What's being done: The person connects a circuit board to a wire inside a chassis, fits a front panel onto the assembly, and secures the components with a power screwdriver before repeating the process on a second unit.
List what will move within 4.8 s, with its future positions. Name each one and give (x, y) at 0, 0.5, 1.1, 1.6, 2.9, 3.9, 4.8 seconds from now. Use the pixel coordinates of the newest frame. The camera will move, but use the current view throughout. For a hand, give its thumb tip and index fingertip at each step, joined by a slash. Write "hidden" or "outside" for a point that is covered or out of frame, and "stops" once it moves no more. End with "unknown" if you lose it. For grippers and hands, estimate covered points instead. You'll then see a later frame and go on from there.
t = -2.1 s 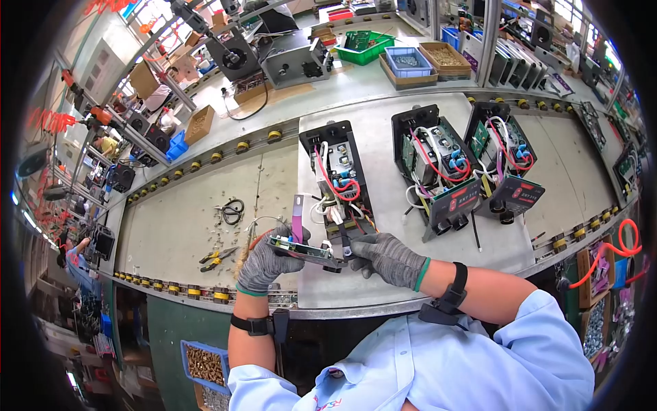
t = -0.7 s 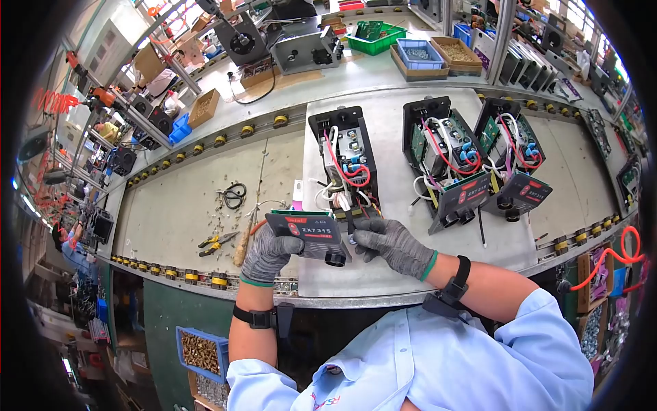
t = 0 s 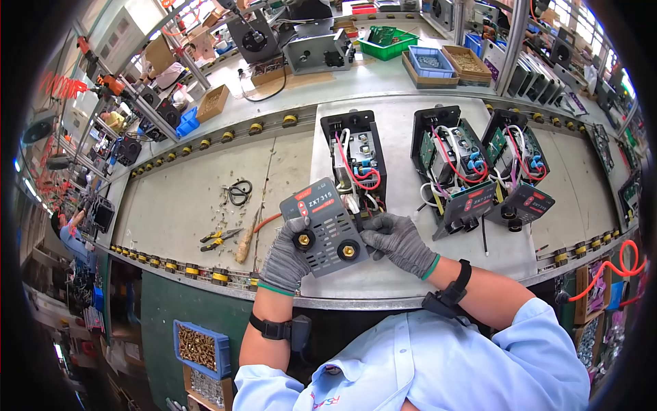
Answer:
grey front panel with circuit board: (323, 228) (326, 224) (334, 223) (337, 222) (335, 222) (339, 222) (341, 222)
left hand: (306, 218)/(322, 209) (309, 215)/(324, 208) (321, 215)/(332, 213) (322, 216)/(336, 212) (319, 214)/(336, 207) (324, 216)/(342, 211) (324, 218)/(345, 207)
right hand: (364, 234)/(367, 234) (368, 236)/(364, 231) (373, 232)/(359, 232) (375, 231)/(362, 230) (364, 234)/(356, 232) (373, 233)/(366, 234) (382, 230)/(370, 235)

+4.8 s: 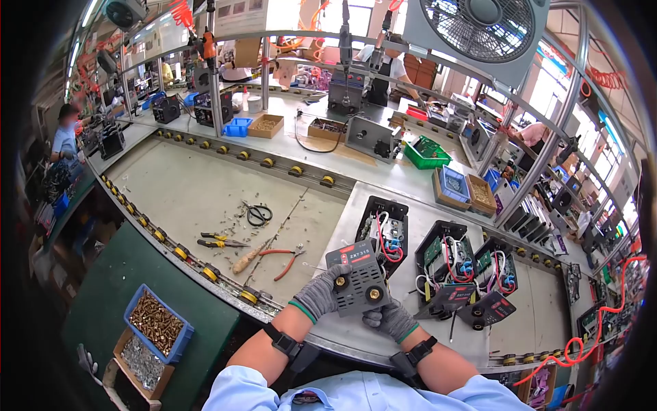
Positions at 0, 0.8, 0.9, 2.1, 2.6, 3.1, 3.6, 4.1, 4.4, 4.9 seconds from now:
grey front panel with circuit board: (357, 276) (358, 278) (358, 279) (358, 278) (352, 279) (347, 288) (348, 292) (347, 291) (355, 284) (362, 281)
left hand: (349, 267)/(362, 267) (349, 266)/(362, 267) (348, 266)/(362, 267) (352, 266)/(361, 268) (350, 274)/(349, 270) (348, 298)/(341, 279) (345, 292)/(346, 271) (341, 293)/(338, 279) (349, 288)/(350, 272) (342, 279)/(322, 266)
right hand: (385, 294)/(372, 296) (388, 297)/(369, 295) (389, 296)/(369, 293) (381, 294)/(373, 296) (385, 326)/(377, 323) (393, 291)/(395, 274) (355, 264)/(351, 263) (352, 263)/(358, 265) (373, 252)/(376, 256) (416, 233)/(418, 223)

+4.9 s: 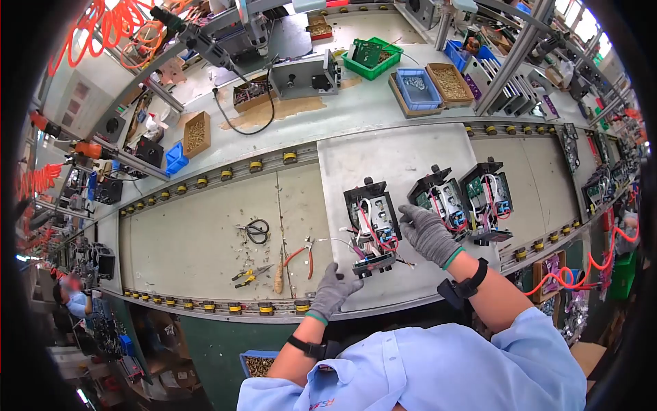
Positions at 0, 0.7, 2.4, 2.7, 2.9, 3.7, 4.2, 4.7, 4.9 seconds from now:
grey front panel with circuit board: (374, 265) (363, 268) (349, 279) (350, 280) (346, 281) (346, 284) stops
black wired chassis: (372, 219) (355, 224) (333, 237) stops
pneumatic screwdriver: (200, 43) (200, 43) hidden (211, 98) (315, 123) (370, 196) (368, 207) stops
left hand: (359, 279)/(337, 265) (350, 266)/(350, 265) (340, 281)/(334, 273) (328, 278)/(334, 279) (322, 276)/(336, 280) (310, 277)/(340, 282) (310, 275)/(338, 279) stops
right hand: (402, 225)/(401, 209) (362, 214)/(374, 219) (165, 51)/(184, 48) (193, 80)/(207, 76) (282, 108)/(295, 103) (360, 179)/(366, 178) (359, 191)/(363, 188) stops

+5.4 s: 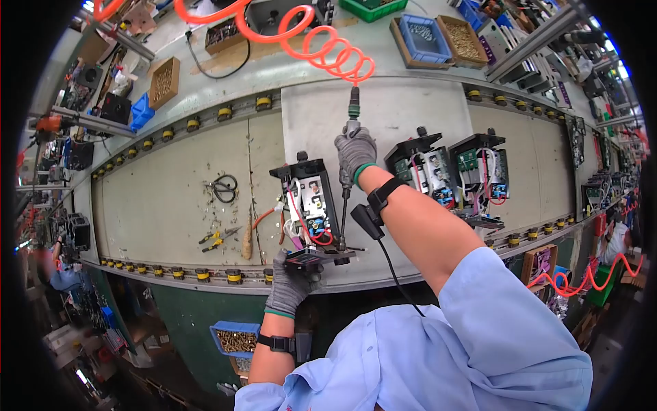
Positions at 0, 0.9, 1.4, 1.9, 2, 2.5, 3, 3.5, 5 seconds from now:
pneumatic screwdriver: (350, 154) (464, 171) (444, 177) (450, 148) (445, 139) (429, 131) (428, 143) (425, 148) (516, 112)
black wired chassis: (424, 173) (415, 176) (396, 175) stops
grey front panel with circuit board: hidden (435, 229) (417, 229) (409, 226) stops
left hand: (282, 250)/(314, 254) (438, 183)/(419, 184) (420, 176)/(399, 181) (394, 229)/(375, 232) (397, 227)/(388, 236) (390, 229)/(391, 230) (378, 223)/(399, 228) (369, 218)/(398, 225) (425, 258)/(405, 251)
right hand: (339, 138)/(349, 134) (454, 154)/(453, 150) (429, 165)/(431, 159) (437, 121)/(436, 124) (433, 113)/(433, 115) (420, 110)/(425, 113) (420, 125)/(423, 127) (417, 127)/(420, 128) (508, 87)/(506, 94)

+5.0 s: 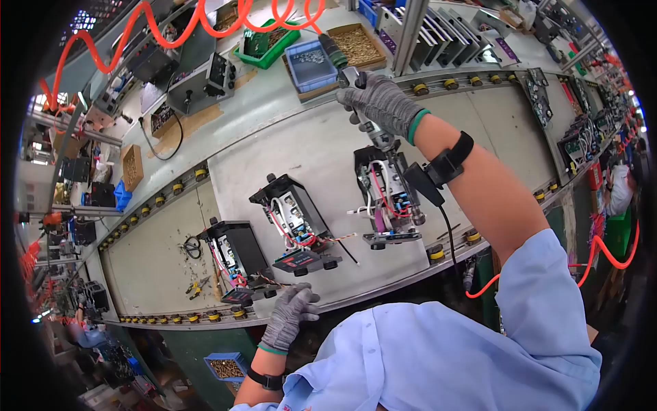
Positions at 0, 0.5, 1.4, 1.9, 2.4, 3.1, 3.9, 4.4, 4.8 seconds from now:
pneumatic screwdriver: (368, 115) (432, 149) (416, 163) (421, 165) (420, 165) (410, 171) (415, 174) (412, 185) (409, 183)
grey front panel with circuit board: (392, 238) (390, 239) (390, 245) (389, 250) stops
left hand: (308, 290)/(308, 283) (380, 233)/(386, 235) (366, 237)/(385, 239) (381, 239)/(379, 234) (429, 238)/(427, 222) (376, 248)/(373, 243) (385, 239)/(384, 233) (380, 242)/(379, 236) (378, 244)/(377, 239)
right hand: (338, 96)/(350, 101) (426, 123)/(428, 124) (413, 142)/(412, 145) (418, 145)/(420, 147) (418, 144)/(420, 148) (414, 151)/(412, 155) (423, 156)/(424, 161) (419, 168)/(424, 173) (415, 168)/(419, 171)

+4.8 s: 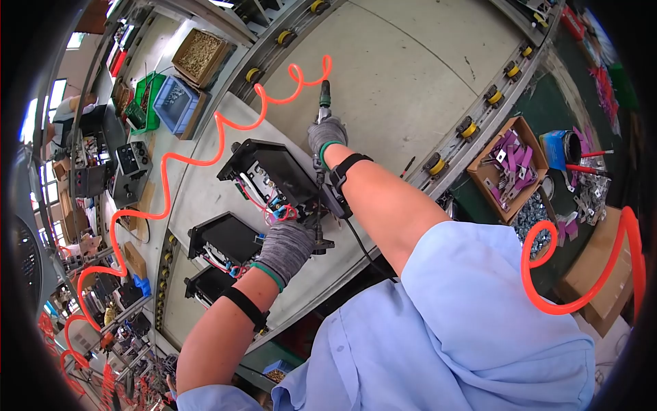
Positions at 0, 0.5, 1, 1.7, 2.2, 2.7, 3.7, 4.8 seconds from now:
pneumatic screwdriver: (322, 147) (321, 144) (230, 124) (88, 310) hidden hidden (79, 289) hidden
grey front panel with circuit board: (318, 246) (319, 244) (293, 241) stops
left hand: (301, 244)/(300, 238) (305, 240)/(303, 235) (326, 293)/(328, 278) (244, 371)/(237, 364) unknown
right hand: (314, 130)/(326, 128) (312, 127)/(324, 125) (197, 152)/(208, 132) (88, 329)/(82, 317) unknown

